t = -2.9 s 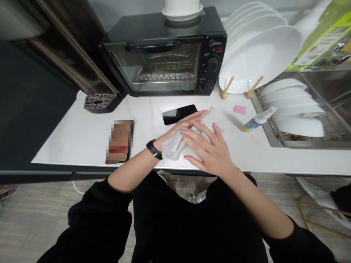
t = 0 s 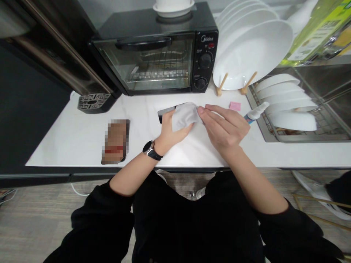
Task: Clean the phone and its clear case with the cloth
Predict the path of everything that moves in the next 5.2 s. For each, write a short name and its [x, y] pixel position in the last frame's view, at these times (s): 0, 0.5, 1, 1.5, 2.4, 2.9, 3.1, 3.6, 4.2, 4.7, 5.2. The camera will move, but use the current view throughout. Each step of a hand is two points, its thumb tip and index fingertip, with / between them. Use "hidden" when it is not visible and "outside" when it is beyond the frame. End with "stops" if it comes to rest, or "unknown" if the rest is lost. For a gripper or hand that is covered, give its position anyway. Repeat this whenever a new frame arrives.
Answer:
light grey cleaning cloth: [185, 116] [209, 102] [191, 111] [198, 109] [200, 109] [203, 111] [202, 112] [208, 107] [195, 113] [193, 114] [221, 108]
clear phone case: [186, 117] [191, 112] [192, 114] [191, 114] [192, 115] [194, 114] [195, 114] [194, 114] [203, 108] [202, 109] [200, 114]
left hand: [198, 120]/[192, 115] [194, 113]/[191, 121] [193, 114]/[197, 115] [191, 115]/[191, 121] [190, 115]/[187, 124] [188, 116]/[187, 123] [189, 116]/[190, 124] [190, 114]/[192, 118] [187, 114]/[188, 121] [188, 113]/[186, 122] [195, 115]/[197, 113]
right hand: [203, 117]/[195, 111] [224, 108]/[215, 98] [208, 124]/[199, 103] [207, 125]/[204, 101] [212, 122]/[196, 111] [210, 120]/[199, 105] [209, 121]/[200, 104] [205, 121]/[201, 98] [193, 129]/[183, 108] [188, 133]/[183, 112] [233, 107]/[227, 96]

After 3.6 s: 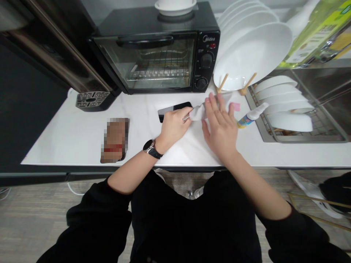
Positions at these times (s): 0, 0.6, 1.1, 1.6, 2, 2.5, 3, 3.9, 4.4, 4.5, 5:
light grey cleaning cloth: [208, 107] [196, 112] [194, 113] [221, 108] [213, 117] [210, 115] [213, 115] [208, 120] [210, 119] [211, 118] [208, 118]
clear phone case: [195, 113] [203, 108] [202, 109] [201, 114] [196, 117] [200, 127] [200, 123] [199, 126] stops
left hand: [190, 114]/[193, 118] [188, 114]/[188, 121] [188, 113]/[186, 122] [195, 114]/[197, 113] [195, 117]/[197, 116] [207, 129]/[203, 133] [203, 128]/[201, 132] [205, 132]/[201, 135] [205, 132]/[200, 136] stops
right hand: [205, 121]/[202, 97] [193, 128]/[184, 107] [188, 133]/[184, 111] [233, 107]/[227, 97] [232, 112]/[221, 105] [218, 117]/[213, 96] [226, 107]/[210, 106] [204, 115]/[223, 121] [205, 117]/[205, 118] [211, 118]/[204, 116] [202, 122]/[204, 123]

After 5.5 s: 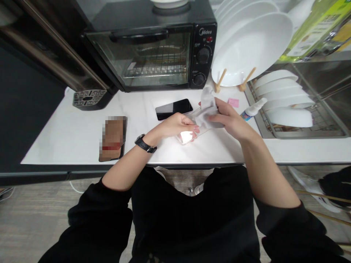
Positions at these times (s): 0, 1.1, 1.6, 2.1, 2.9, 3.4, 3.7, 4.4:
light grey cleaning cloth: [207, 111] [203, 114] [215, 102] [207, 108] [196, 117] [192, 121] [195, 120] [186, 131]
clear phone case: [197, 123] [196, 126] [196, 116] [199, 110] [189, 117] [188, 124] [190, 113] [187, 114]
left hand: [202, 129]/[197, 134] [203, 132]/[196, 136] [204, 123]/[198, 128] [203, 116]/[192, 108] [186, 94]/[199, 99] [189, 96]/[196, 103] [192, 88]/[201, 95] [189, 85]/[199, 96]
right hand: [200, 116]/[199, 110] [197, 118]/[205, 117] [206, 104]/[208, 112] unknown

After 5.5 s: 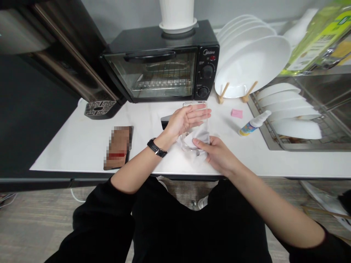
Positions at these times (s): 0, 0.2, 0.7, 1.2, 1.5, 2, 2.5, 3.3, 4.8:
light grey cleaning cloth: [196, 137] [200, 129] [205, 137] [199, 135] [201, 140] [211, 125] [215, 124] [246, 98] [198, 139]
clear phone case: [195, 126] [199, 135] [195, 116] [192, 117] [193, 119] [198, 113] [195, 100] [220, 117] [197, 132]
left hand: [195, 106]/[206, 109] [202, 110]/[208, 114] [189, 93]/[200, 92] [185, 91]/[197, 90] [189, 95]/[199, 94] [186, 93]/[193, 89] [178, 88]/[178, 83] [212, 127]/[212, 125] [199, 104]/[198, 107]
right hand: [193, 137]/[190, 140] [198, 126]/[196, 128] [201, 125]/[198, 131] [189, 141]/[186, 137] [203, 136]/[196, 138] [207, 122]/[206, 128] [212, 127]/[205, 135] [237, 93]/[240, 109] [195, 128]/[198, 138]

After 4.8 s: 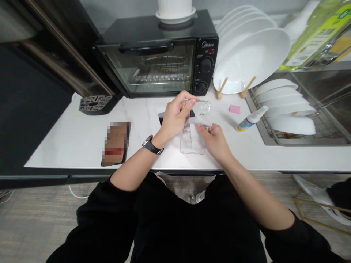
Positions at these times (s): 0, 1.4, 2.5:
right hand: [193, 123]/[196, 133] [190, 129]/[189, 142] [188, 131]/[189, 127]

